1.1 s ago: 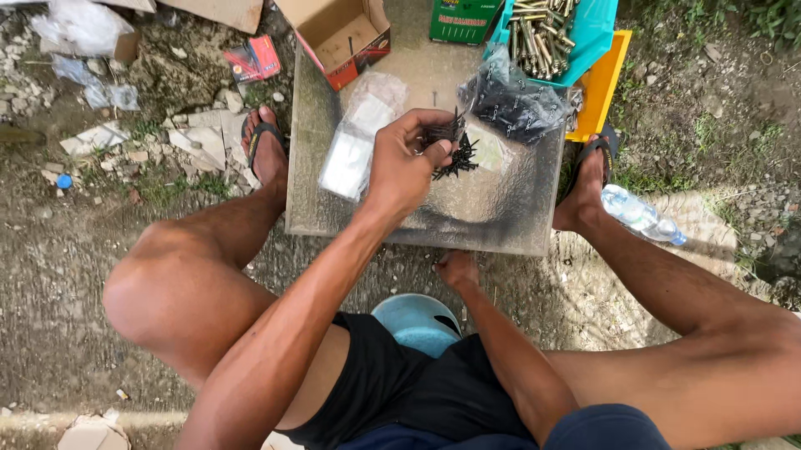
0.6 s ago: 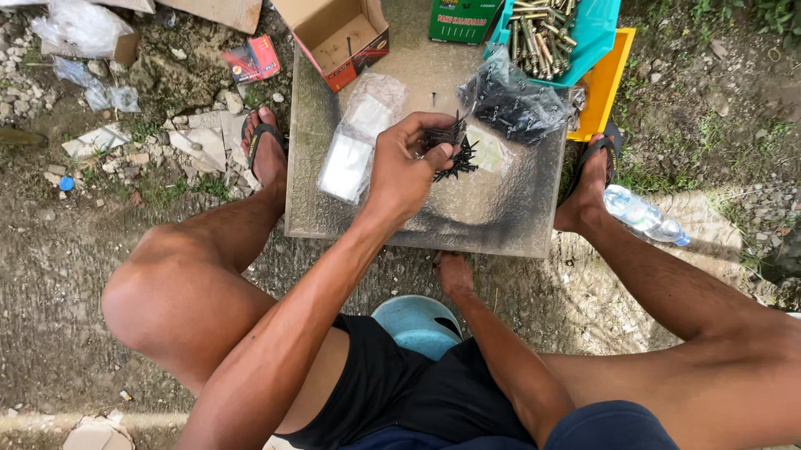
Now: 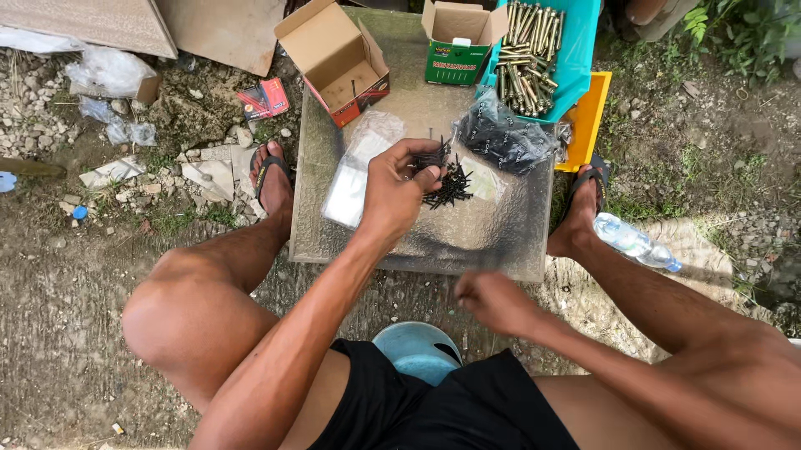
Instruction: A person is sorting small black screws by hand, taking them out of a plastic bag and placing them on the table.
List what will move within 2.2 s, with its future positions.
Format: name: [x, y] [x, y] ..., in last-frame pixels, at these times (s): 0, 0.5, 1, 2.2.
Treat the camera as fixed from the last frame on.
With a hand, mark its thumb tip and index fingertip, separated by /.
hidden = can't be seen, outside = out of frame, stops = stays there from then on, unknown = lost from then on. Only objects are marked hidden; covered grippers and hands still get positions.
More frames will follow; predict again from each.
bunch of small black screws: [429, 159] [429, 160] [427, 160] [452, 171]
left hand: [437, 169]/[439, 146] [435, 169]/[437, 147] [434, 171]/[434, 149] [460, 178]/[465, 153]
right hand: [463, 307]/[458, 301] [471, 205]/[469, 197] [466, 205]/[464, 198] [491, 146]/[485, 136]

